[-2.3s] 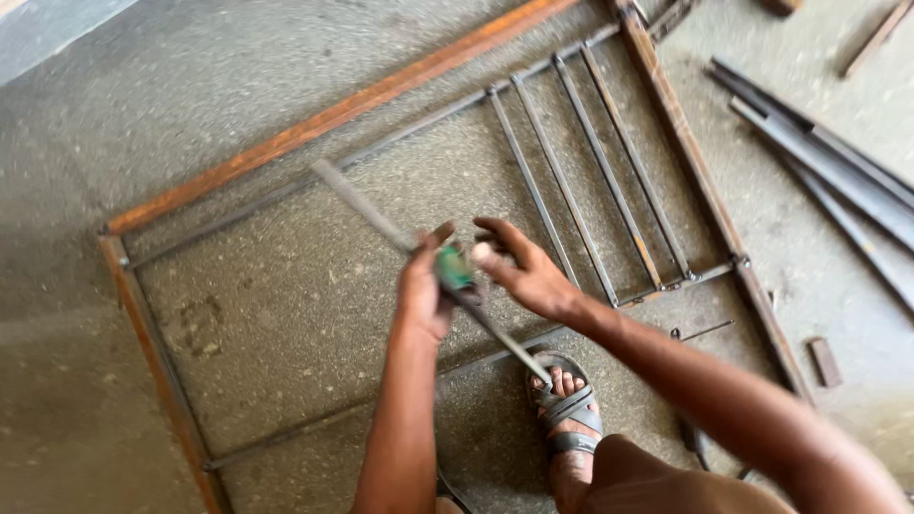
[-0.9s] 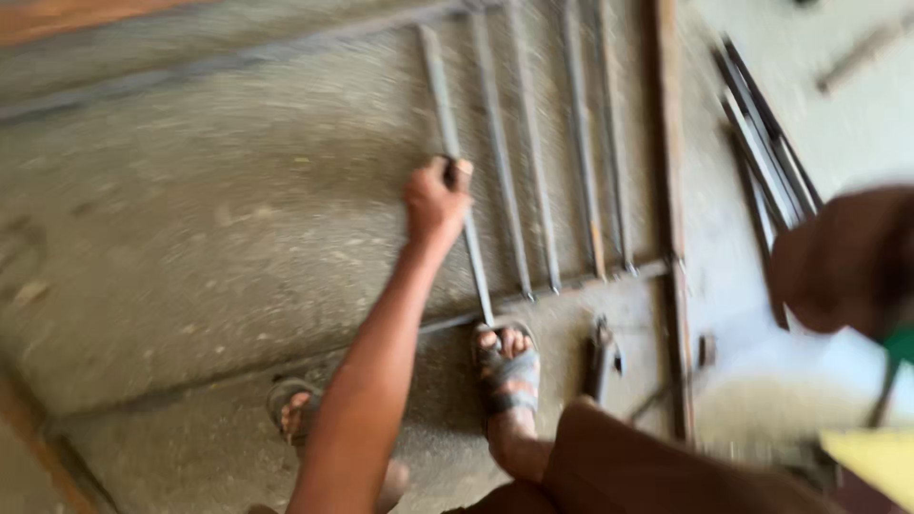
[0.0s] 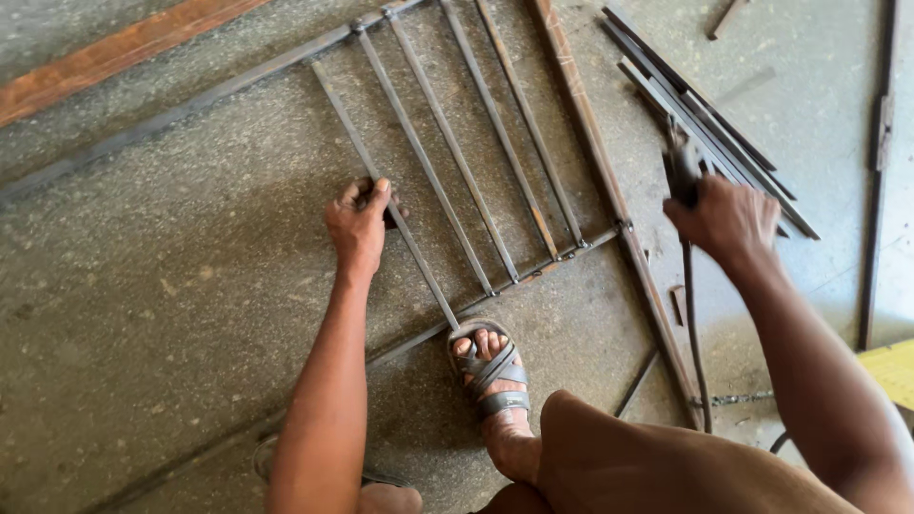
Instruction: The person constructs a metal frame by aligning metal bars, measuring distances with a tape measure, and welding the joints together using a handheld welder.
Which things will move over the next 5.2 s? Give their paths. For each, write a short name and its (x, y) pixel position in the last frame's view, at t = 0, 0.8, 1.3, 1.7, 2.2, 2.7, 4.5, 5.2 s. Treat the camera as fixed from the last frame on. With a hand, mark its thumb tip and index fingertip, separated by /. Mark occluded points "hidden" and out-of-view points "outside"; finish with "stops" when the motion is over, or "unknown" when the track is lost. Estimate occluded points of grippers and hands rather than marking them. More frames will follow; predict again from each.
green and white tape measure: hidden (541, 299) (630, 276) (686, 262) (538, 323) (542, 342) hidden (649, 250)
thin square steel bar: (386, 197) (390, 188) (397, 188) (413, 207) (412, 218) (407, 216) outside outside
black welding electrode holder: (685, 178) (738, 70) stops
left hand: (384, 181)/(388, 185) (390, 175)/(390, 171) (403, 178)/(400, 196) (409, 184)/(396, 189) (406, 184)/(386, 185) (404, 175)/(387, 182) outside outside
right hand: (667, 207)/(696, 207) (545, 309)/(490, 288) (557, 321)/(541, 349) (679, 228)/(655, 241) (509, 327)/(508, 313) (524, 342)/(530, 334) unknown

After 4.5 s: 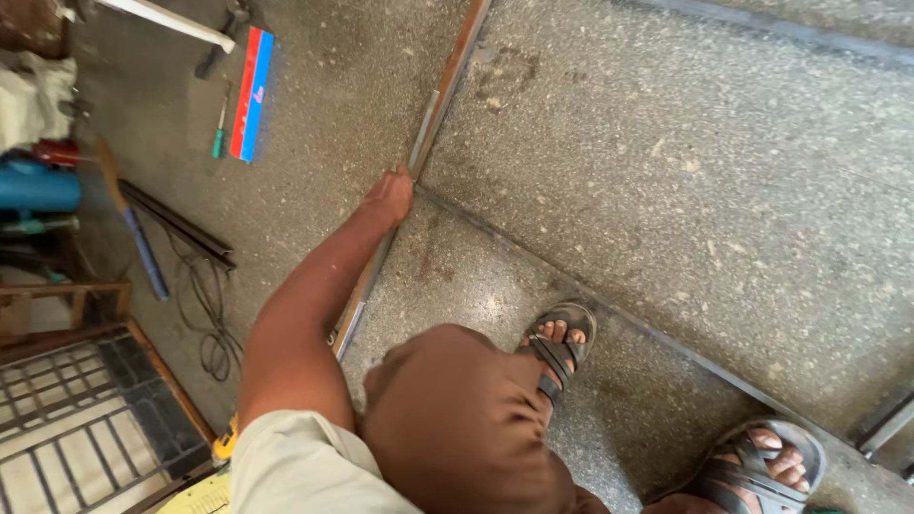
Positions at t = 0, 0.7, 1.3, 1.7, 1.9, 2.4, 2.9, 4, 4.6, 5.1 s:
thin square steel bar: (406, 193) (381, 198) (402, 187) (399, 189) (398, 192) (398, 184) (429, 150) (542, 110) stops
thin square steel bar: hidden hidden outside outside (902, 348) (901, 339) outside outside outside outside
left hand: (401, 179)/(398, 170) (389, 205)/(376, 187) (405, 195)/(398, 195) (404, 193)/(396, 191) (404, 196)/(395, 193) (406, 196)/(394, 189) (431, 169)/(422, 154) outside outside outside

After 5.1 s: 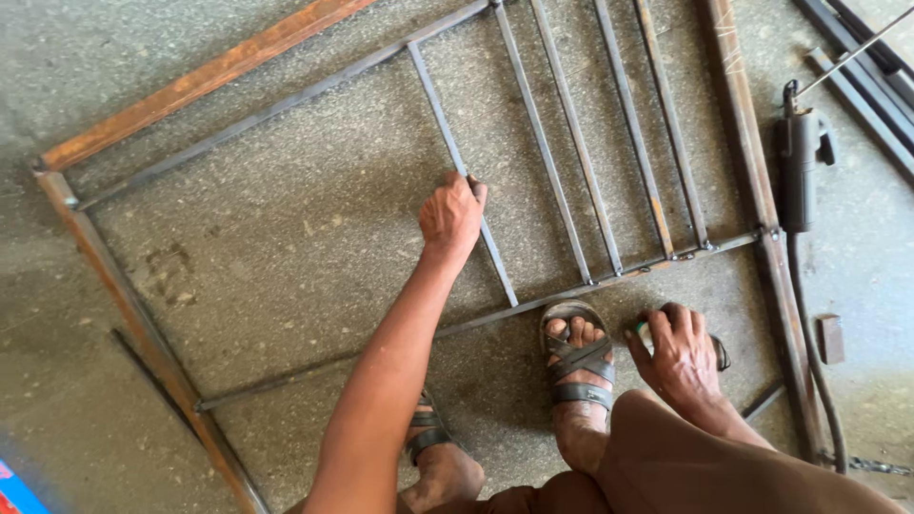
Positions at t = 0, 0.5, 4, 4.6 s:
thin square steel bar: (463, 174) (461, 176) (438, 173) (431, 185)
left hand: (478, 180)/(461, 191) (475, 182)/(461, 201) (448, 178)/(444, 196) (443, 189)/(435, 209)
right hand: (629, 334)/(644, 316) (661, 309)/(676, 306) unknown

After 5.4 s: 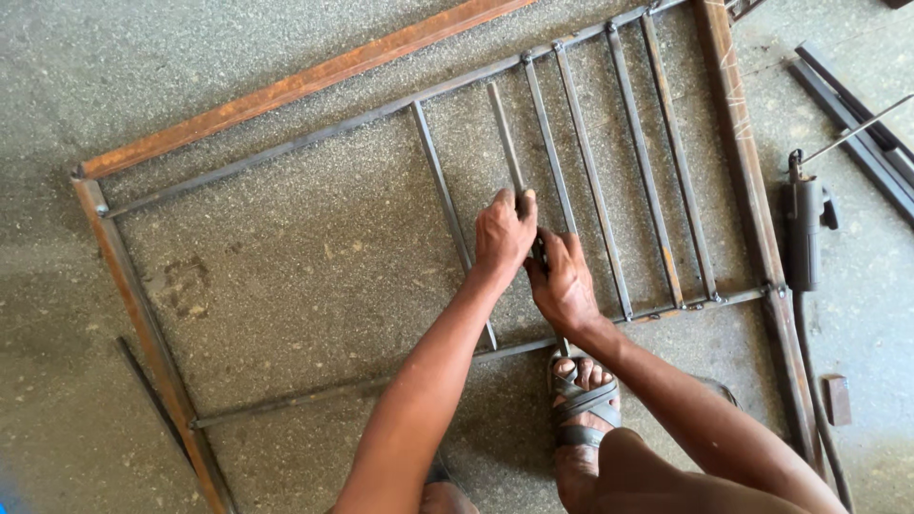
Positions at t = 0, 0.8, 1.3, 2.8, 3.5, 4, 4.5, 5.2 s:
green and white tape measure: (655, 373) (655, 373) (663, 369) hidden hidden (678, 105) (668, 1) outside
thin square steel bar: (527, 217) (517, 196) (522, 200) (522, 187) (526, 188) (527, 196) (526, 185) (527, 186)
right hand: (537, 257)/(544, 231) (660, 379)/(664, 360) (646, 391)/(673, 355) (709, 238)/(723, 290) (685, 306)/(674, 331) (663, 146)/(664, 136) (669, 49)/(667, 36) (658, 27)/(655, 28)

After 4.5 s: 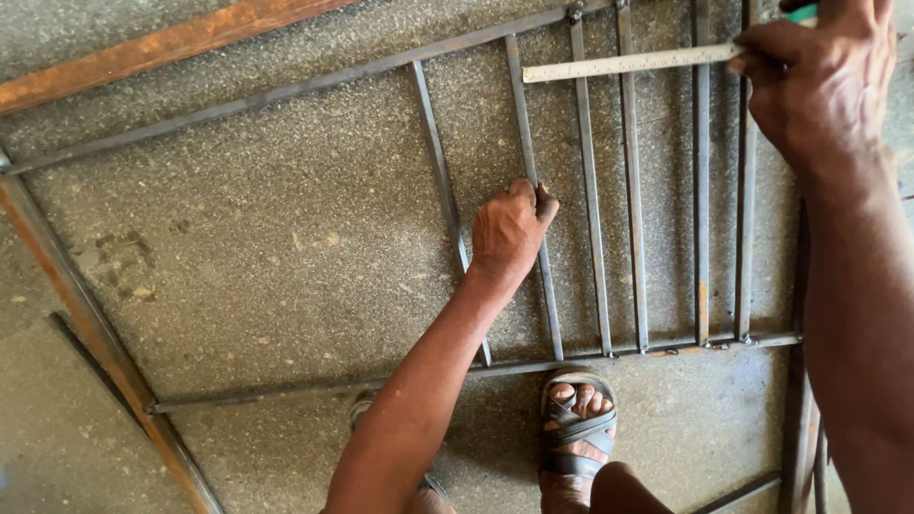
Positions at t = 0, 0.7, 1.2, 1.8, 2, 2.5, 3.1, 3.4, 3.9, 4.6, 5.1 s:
green and white tape measure: (793, 31) (759, 23) (759, 24) (762, 27) (761, 27) (765, 31) (785, 23) (716, 288) (638, 457) stops
thin square steel bar: (536, 197) (536, 198) (535, 200) (535, 202) (536, 203) (535, 205) (537, 204) (534, 204) (527, 203) (523, 192) (518, 190)
left hand: (549, 193)/(532, 203) (553, 200)/(534, 210) (553, 202)/(534, 212) (553, 204)/(535, 214) (553, 204)/(535, 214) (553, 206)/(536, 217) (553, 202)/(536, 213) (549, 200)/(530, 209) (546, 197)/(524, 203) (544, 183)/(518, 178) (538, 180)/(510, 182)
right hand: (754, 69)/(758, 50) (751, 36)/(746, 35) (753, 30)/(745, 40) (762, 31)/(750, 41) (766, 31)/(750, 42) (765, 33)/(754, 42) (760, 20)/(751, 28) (695, 291)/(690, 288) (561, 210)/(561, 199) (520, 59)/outside (514, 67)/(522, 8)

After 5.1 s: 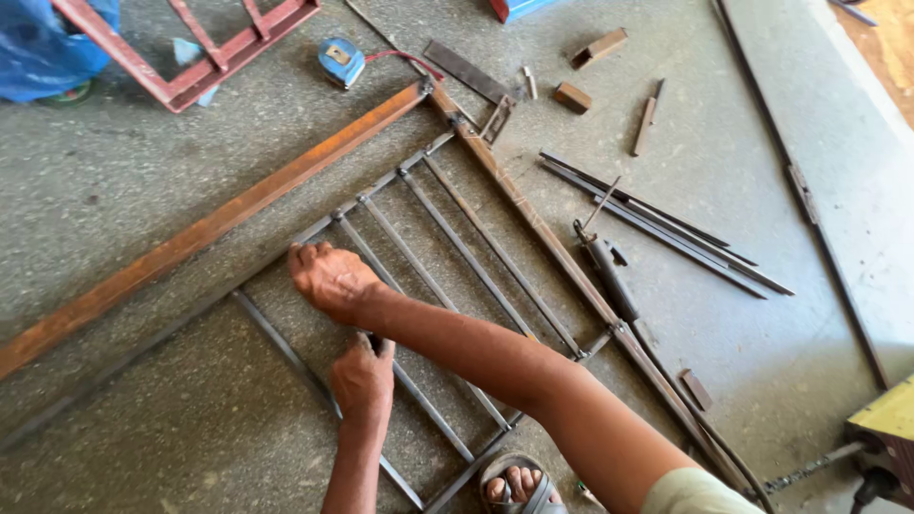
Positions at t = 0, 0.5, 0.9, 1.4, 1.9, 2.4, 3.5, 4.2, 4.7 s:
black welding electrode holder: (608, 276) (608, 276) (608, 276) (608, 276) (608, 276) (594, 256) (349, 297) stops
right hand: (318, 278)/(300, 245) (323, 287)/(295, 254) (318, 285)/(293, 253) (308, 285)/(287, 250) (591, 256)/(598, 243) (603, 262)/(616, 254) (369, 317)/(363, 237) (371, 327)/(358, 246) (371, 323)/(357, 255)

